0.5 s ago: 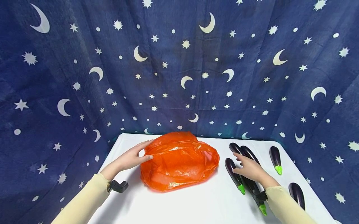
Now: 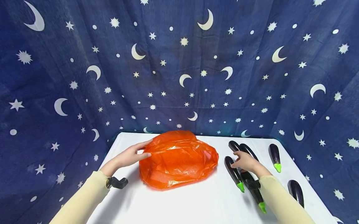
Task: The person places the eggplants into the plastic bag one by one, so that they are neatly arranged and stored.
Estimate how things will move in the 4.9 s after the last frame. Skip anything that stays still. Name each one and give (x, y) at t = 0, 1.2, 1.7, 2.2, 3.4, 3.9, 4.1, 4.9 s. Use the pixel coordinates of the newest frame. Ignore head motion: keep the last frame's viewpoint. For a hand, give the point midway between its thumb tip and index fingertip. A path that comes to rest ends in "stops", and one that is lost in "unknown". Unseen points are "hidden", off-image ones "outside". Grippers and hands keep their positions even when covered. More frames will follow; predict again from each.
purple eggplant with green stem: (233, 172) (229, 172) (229, 172) (229, 171) (229, 166) (223, 170) (212, 173) (174, 160)
right hand: (235, 161) (230, 166) (229, 166) (229, 166) (230, 161) (224, 165) (214, 167) (175, 155)

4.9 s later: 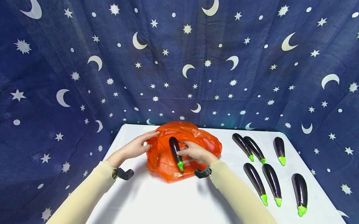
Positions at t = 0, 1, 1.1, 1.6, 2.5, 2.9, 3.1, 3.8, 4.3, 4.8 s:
purple eggplant with green stem: (176, 152) (159, 150) (159, 151) (159, 155) stops
right hand: (178, 148) (157, 145) (157, 147) (157, 151) (182, 160) (211, 159) (224, 157) (251, 156) (255, 166) (253, 171)

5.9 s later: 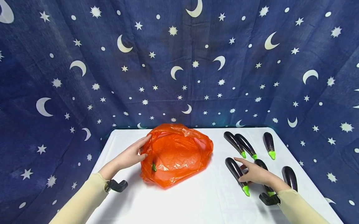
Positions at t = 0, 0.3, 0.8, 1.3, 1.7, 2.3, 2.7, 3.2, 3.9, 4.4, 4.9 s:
purple eggplant with green stem: (237, 175) (237, 175) (237, 175) (237, 175) (237, 175) (233, 168) (224, 169) (188, 164) (156, 153) (156, 151) (155, 154)
right hand: (239, 170) (239, 171) (240, 172) (239, 171) (239, 171) (237, 164) (228, 165) (191, 160) (157, 150) (156, 148) (154, 152)

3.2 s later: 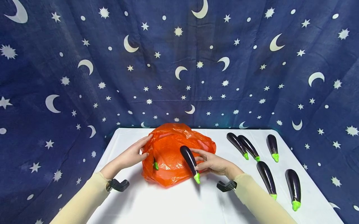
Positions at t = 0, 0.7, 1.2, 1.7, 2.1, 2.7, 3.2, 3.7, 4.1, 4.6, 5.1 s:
purple eggplant with green stem: (190, 163) (159, 152) (159, 150) (158, 153) stops
right hand: (193, 159) (160, 149) (159, 147) (157, 151) (158, 151) (163, 152) (181, 162) (229, 161) (262, 162) (268, 168) (271, 172)

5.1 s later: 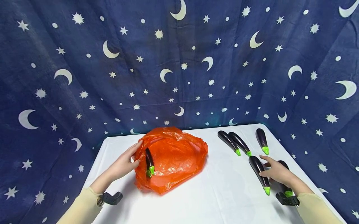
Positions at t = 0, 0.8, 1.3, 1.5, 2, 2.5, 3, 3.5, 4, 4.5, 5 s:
purple eggplant with green stem: (260, 174) (260, 175) (260, 175) (258, 175) (252, 175) (253, 176) (253, 176) (253, 176) (253, 176) (243, 173) (210, 168)
right hand: (263, 166) (260, 168) (262, 170) (260, 169) (256, 171) (255, 170) (255, 171) (255, 170) (255, 171) (247, 167) (212, 163)

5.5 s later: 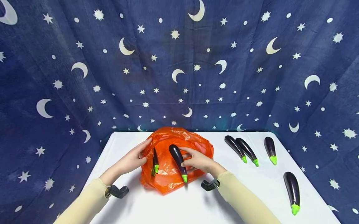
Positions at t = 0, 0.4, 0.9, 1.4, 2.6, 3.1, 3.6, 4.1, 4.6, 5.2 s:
purple eggplant with green stem: (178, 161) (164, 153) (161, 153) stops
right hand: (180, 157) (166, 149) (162, 149) (160, 150) (162, 152) (187, 164) (247, 163) (292, 170) (299, 174) (302, 177)

